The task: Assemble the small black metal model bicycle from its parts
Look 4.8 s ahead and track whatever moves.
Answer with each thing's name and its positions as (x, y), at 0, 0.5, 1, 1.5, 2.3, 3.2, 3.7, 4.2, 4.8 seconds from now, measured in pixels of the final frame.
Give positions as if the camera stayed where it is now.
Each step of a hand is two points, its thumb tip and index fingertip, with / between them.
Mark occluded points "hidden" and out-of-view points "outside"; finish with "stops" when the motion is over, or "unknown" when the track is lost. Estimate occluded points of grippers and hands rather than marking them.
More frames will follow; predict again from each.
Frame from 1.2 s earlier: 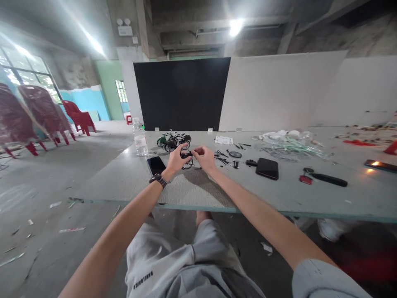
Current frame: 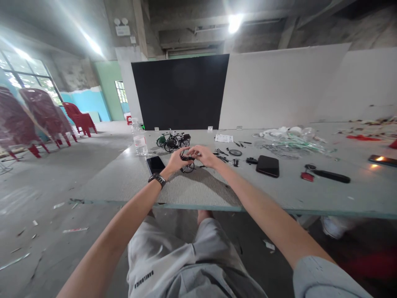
left hand: (194, 161)/(191, 148) (195, 162)/(191, 148) (194, 160)/(191, 147) (192, 157)/(189, 145) (192, 157)/(188, 143) (193, 159)/(192, 144) (193, 157)/(190, 142) (191, 155)/(184, 144) (188, 151)/(184, 149)
right hand: (190, 155)/(188, 157) (192, 156)/(190, 160) (191, 153)/(193, 156) (188, 152)/(191, 153) (190, 151)/(194, 152) (191, 153)/(197, 153) (191, 151)/(196, 151) (192, 151)/(189, 149) (201, 168)/(200, 165)

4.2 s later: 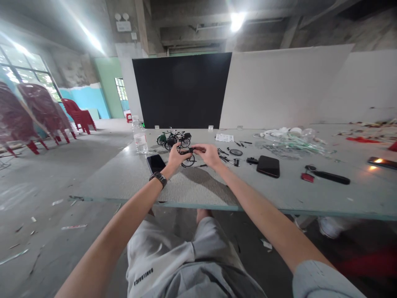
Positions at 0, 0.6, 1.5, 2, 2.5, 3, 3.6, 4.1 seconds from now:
left hand: (192, 154)/(184, 143) (189, 150)/(185, 148) (188, 152)/(185, 151) stops
right hand: (193, 150)/(190, 148) (202, 167)/(201, 164) (236, 154)/(231, 155) (237, 158)/(231, 160) (234, 158)/(229, 159) (236, 160)/(232, 161) (235, 158)/(231, 160) (229, 154)/(225, 156)

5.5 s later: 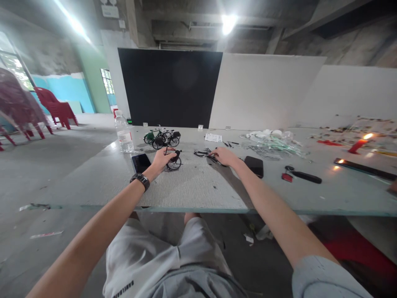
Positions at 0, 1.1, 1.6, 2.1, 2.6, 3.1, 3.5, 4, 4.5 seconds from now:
right hand: (214, 155)/(210, 156) (214, 155)/(212, 157) (214, 156)/(211, 157) (213, 150)/(209, 152) (184, 150)/(177, 150) (185, 151)/(179, 149) (186, 150)/(179, 148) (186, 151)/(181, 149) (186, 150)/(183, 147)

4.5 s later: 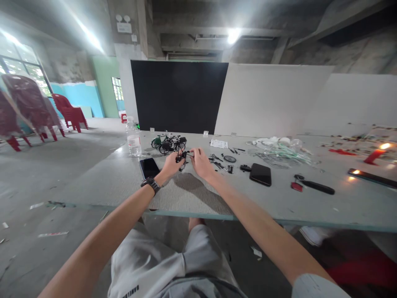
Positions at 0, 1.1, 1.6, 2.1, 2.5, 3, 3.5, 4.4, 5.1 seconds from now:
right hand: (192, 156)/(189, 152) (193, 158)/(190, 158) (191, 158)/(186, 157) (189, 156)/(190, 160) (190, 159)/(187, 159) (187, 152)/(187, 156) (188, 159)/(188, 159) stops

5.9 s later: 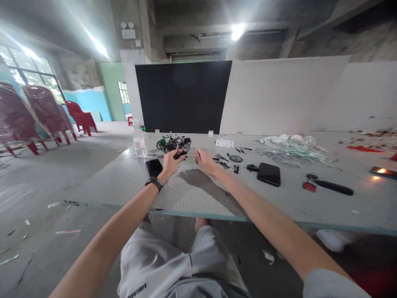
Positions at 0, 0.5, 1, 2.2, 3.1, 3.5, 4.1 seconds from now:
partly assembled black model bicycle: (180, 154) (187, 157) (189, 160) (190, 162) (190, 157) (193, 149) (186, 152)
left hand: (186, 155)/(186, 151) (192, 161)/(193, 154) (188, 154)/(191, 157) (189, 155)/(186, 163) (191, 158)/(192, 149) (190, 153)/(192, 163) (185, 150)/(183, 153)
right hand: (193, 153)/(196, 159) (192, 159)/(197, 162) (193, 155)/(198, 158) (195, 153)/(194, 154) (195, 153)/(202, 156) (202, 149)/(208, 154) (190, 160)/(198, 162)

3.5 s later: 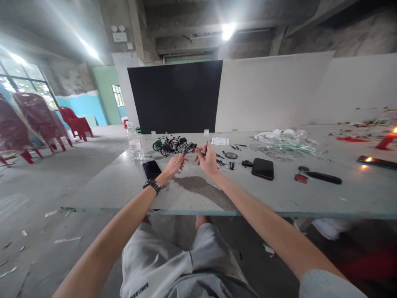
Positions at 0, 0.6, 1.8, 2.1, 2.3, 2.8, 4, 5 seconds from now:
partly assembled black model bicycle: (188, 149) (181, 152) (181, 155) stops
small black rod-shaped piece: (233, 147) (233, 147) hidden hidden hidden hidden (195, 157) (193, 158)
left hand: (184, 153)/(187, 162) (180, 150)/(178, 154) (180, 155)/(178, 154) (181, 154)/(179, 154) (181, 154)/(179, 155) (180, 154)/(178, 155) (180, 151)/(179, 155) (187, 157)/(184, 154)
right hand: (196, 148)/(203, 152) (185, 160)/(193, 161) (216, 144)/(218, 148) unknown

